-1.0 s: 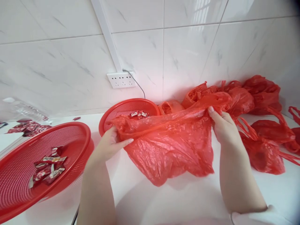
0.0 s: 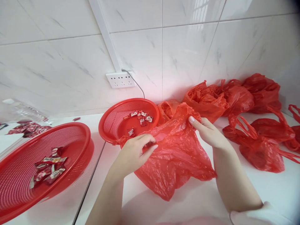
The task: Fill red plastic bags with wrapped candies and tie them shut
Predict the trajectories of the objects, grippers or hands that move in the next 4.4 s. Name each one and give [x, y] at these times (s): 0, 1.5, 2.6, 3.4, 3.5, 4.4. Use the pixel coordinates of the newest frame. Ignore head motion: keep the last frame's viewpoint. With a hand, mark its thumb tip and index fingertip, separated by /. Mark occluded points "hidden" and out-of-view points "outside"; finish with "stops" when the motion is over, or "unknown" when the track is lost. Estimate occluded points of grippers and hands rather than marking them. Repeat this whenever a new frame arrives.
red plastic bag: [171, 153] [160, 148] [158, 164] [162, 163] [164, 164] [158, 163]
left hand: [155, 146]/[153, 149] [150, 147]/[153, 149] [143, 168]/[142, 163] [153, 172]/[151, 166] [155, 170]/[155, 167] [153, 169]/[156, 148]
right hand: [190, 118]/[182, 127] [198, 126]/[193, 117] [183, 173]/[171, 152] [178, 162]/[173, 154] [174, 158]/[170, 156] [169, 159]/[164, 148]

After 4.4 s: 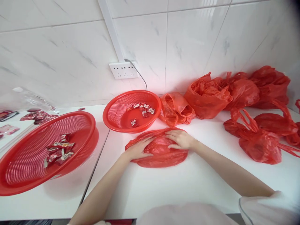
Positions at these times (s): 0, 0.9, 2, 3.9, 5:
red plastic colander: [132, 111] [132, 111] [137, 95] [153, 98] [157, 96]
left hand: [152, 155]/[156, 137] [133, 124]/[143, 130] [146, 137]/[145, 130] [151, 141]/[150, 137] [152, 141]/[152, 139]
right hand: [168, 147]/[164, 137] [164, 149]/[156, 147] [157, 134]/[157, 117] [158, 126]/[157, 120] [159, 120]/[157, 119]

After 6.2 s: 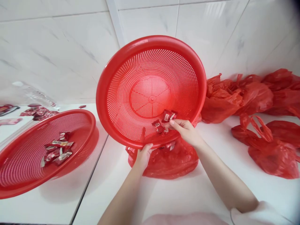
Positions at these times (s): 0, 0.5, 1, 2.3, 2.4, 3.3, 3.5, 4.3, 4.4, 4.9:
red plastic colander: [151, 92] [163, 96] [159, 96] [153, 95] [153, 95] [160, 95] [160, 95] [164, 97] [163, 96] [142, 94]
dark red candy with white lettering: [170, 133] [174, 158] stops
red and white wrapped candy: hidden [160, 127] [166, 126] hidden hidden hidden hidden hidden hidden hidden
red candy with round white label: hidden hidden hidden [168, 136] [167, 139] [181, 144] stops
red candy with white label: hidden hidden hidden [169, 118] [169, 118] [166, 126] [168, 126] [163, 159] stops
red candy with white label: hidden hidden hidden hidden hidden hidden hidden [164, 127] [166, 129] [165, 147]
left hand: [153, 142]/[153, 134] [155, 145]/[156, 140] [154, 143]/[155, 138] [153, 142]/[153, 133] [153, 142]/[154, 133] [155, 143]/[155, 135] [154, 144]/[155, 134] [156, 145]/[156, 139] [156, 144]/[156, 137] [149, 141]/[147, 132]
right hand: [169, 123]/[165, 127] [164, 125]/[159, 123] [165, 126]/[165, 125] [170, 130]/[168, 126] [168, 133]/[168, 132] [170, 124]/[169, 122] [170, 123]/[171, 120] [167, 129]/[165, 128] [169, 126]/[164, 124] [172, 135]/[170, 136]

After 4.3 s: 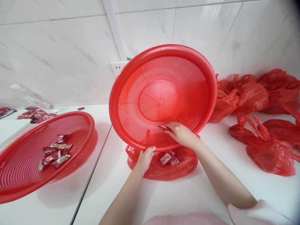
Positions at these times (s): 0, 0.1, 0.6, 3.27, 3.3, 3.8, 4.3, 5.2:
red plastic bag: [166, 164] [166, 164] [166, 164] [166, 164] [166, 164] [166, 164] [164, 157] [156, 150]
red plastic colander: [163, 98] [162, 98] [141, 95] [17, 197] [18, 193] [24, 166] stops
red candy with white label: [163, 128] [164, 129] [164, 148] [164, 148] [164, 148] [164, 148] [164, 148] hidden
left hand: [155, 146]/[155, 140] [155, 145]/[155, 138] [148, 142]/[146, 133] [140, 139]/[137, 135] [140, 139]/[137, 135] [141, 141]/[141, 135] [134, 151]/[133, 152] [101, 128]/[102, 130]
right hand: [166, 130]/[164, 128] [167, 127]/[163, 125] [171, 135]/[169, 137] [74, 179]/[76, 181] [74, 177]/[76, 179] [70, 202]/[66, 188] [183, 136]/[183, 125] [207, 121]/[209, 117]

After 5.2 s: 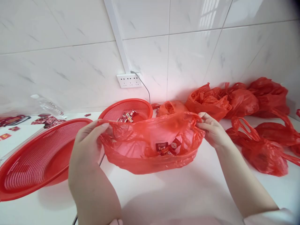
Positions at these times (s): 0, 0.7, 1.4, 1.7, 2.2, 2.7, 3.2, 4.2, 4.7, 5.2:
red plastic bag: [152, 145] [155, 142] [148, 145] [146, 142] [175, 117] [161, 115] [163, 118] [161, 131] [156, 137] [162, 139]
left hand: [110, 125]/[110, 128] [116, 123]/[106, 101] [143, 121]/[143, 114] [150, 121]/[151, 116] [165, 127]/[163, 121] [152, 118]/[151, 114] [157, 125]/[155, 116] [147, 116]/[151, 118] [166, 138]/[163, 129] [158, 123]/[165, 128]
right hand: [196, 122]/[199, 119] [194, 103]/[194, 105] [144, 149]/[141, 108] [155, 137]/[150, 136] [173, 116]/[171, 112] [166, 121]/[164, 119] [165, 127]/[162, 118] [168, 124]/[166, 126] [161, 134]/[160, 130] [174, 115]/[173, 123]

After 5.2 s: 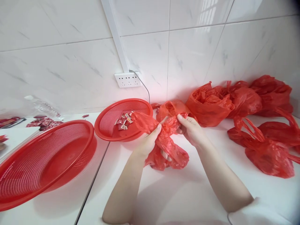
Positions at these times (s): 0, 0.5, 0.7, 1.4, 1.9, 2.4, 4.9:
red plastic bag: [164, 142] [162, 142] [161, 136] [163, 148] [160, 141] [168, 149] hidden
left hand: [160, 126]/[168, 130] [158, 120]/[166, 120] [161, 126]/[165, 120] [169, 146]/[165, 142] [158, 134]/[159, 135] [165, 137]/[166, 139] [157, 128]/[157, 128]
right hand: [177, 116]/[176, 125] [181, 135]/[182, 145] [181, 150]/[178, 149] [170, 139]/[161, 127] [166, 137]/[161, 128] [172, 124]/[171, 127] unknown

